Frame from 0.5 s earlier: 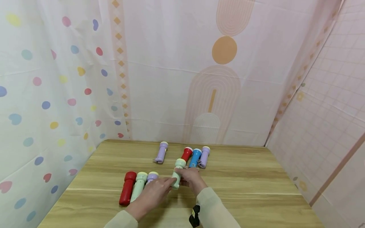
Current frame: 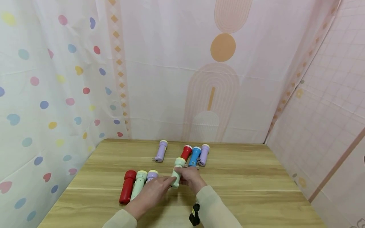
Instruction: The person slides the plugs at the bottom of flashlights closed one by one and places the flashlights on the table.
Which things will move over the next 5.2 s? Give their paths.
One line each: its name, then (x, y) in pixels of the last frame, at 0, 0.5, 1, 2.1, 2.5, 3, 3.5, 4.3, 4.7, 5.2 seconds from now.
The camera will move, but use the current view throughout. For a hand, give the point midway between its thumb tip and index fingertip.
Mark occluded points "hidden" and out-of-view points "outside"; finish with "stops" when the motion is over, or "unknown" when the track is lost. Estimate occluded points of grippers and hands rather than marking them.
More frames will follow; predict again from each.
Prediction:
mint green flashlight: (177, 172) (177, 175) (176, 178) (168, 186) (164, 188) stops
left hand: (164, 182) (158, 181) (151, 177) (141, 181) (141, 182) (141, 184) stops
right hand: (169, 169) (168, 171) (168, 173) (159, 181) (158, 182) (155, 182) (155, 183) (159, 181) (164, 174) (174, 165)

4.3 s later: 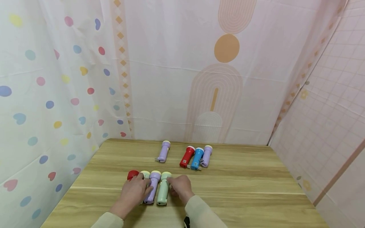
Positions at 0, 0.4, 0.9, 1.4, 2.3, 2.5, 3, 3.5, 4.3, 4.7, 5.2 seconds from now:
lavender flashlight: (206, 156) (206, 156) (206, 156) (206, 156) (206, 156) (206, 156) (206, 156) (206, 156) (207, 156) (209, 157) (214, 158)
right hand: (161, 181) (166, 175) (176, 165) (188, 159) (199, 154) (200, 154) (200, 156) (199, 155) (200, 158) (203, 159) (209, 160)

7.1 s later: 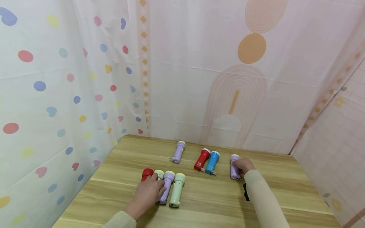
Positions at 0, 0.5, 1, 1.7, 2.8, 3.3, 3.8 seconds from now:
lavender flashlight: (235, 167) (235, 167) (236, 167) (234, 167) (223, 165) (218, 166) (214, 168)
left hand: (157, 186) (157, 186) (157, 185) (157, 185) (158, 184) (163, 181) (169, 179)
right hand: (226, 164) (226, 164) (226, 164) (225, 164) (215, 161) (209, 163) (205, 164)

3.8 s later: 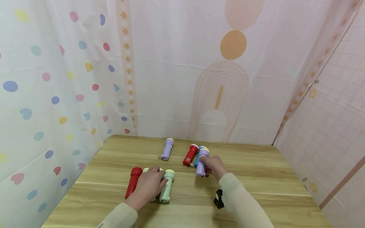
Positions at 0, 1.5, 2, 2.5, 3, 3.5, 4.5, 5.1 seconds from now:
lavender flashlight: (202, 163) (194, 165) (191, 166) (190, 166) stops
left hand: (158, 177) (173, 175) (179, 176) (179, 176) (179, 177) stops
right hand: (194, 160) (186, 161) (182, 162) (180, 163) (179, 163) (178, 164) stops

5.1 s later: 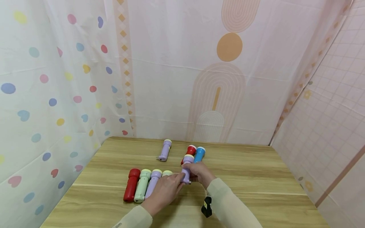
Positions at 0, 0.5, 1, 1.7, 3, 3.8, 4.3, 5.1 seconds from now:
lavender flashlight: (186, 169) (187, 169) (187, 170) (187, 171) (182, 180) (177, 185) stops
left hand: (176, 180) (176, 180) (176, 180) (175, 180) (165, 183) (160, 184) stops
right hand: (177, 167) (177, 167) (177, 168) (176, 169) (173, 176) (169, 181) stops

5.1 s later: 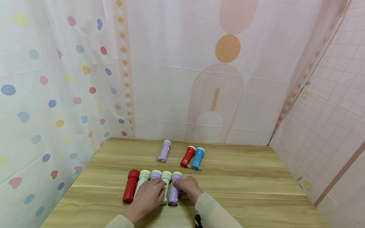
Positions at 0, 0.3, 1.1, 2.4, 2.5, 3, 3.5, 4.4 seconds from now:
right hand: (168, 183) (170, 182) (173, 179) (195, 158) (196, 157) (196, 157) (192, 158) (190, 157)

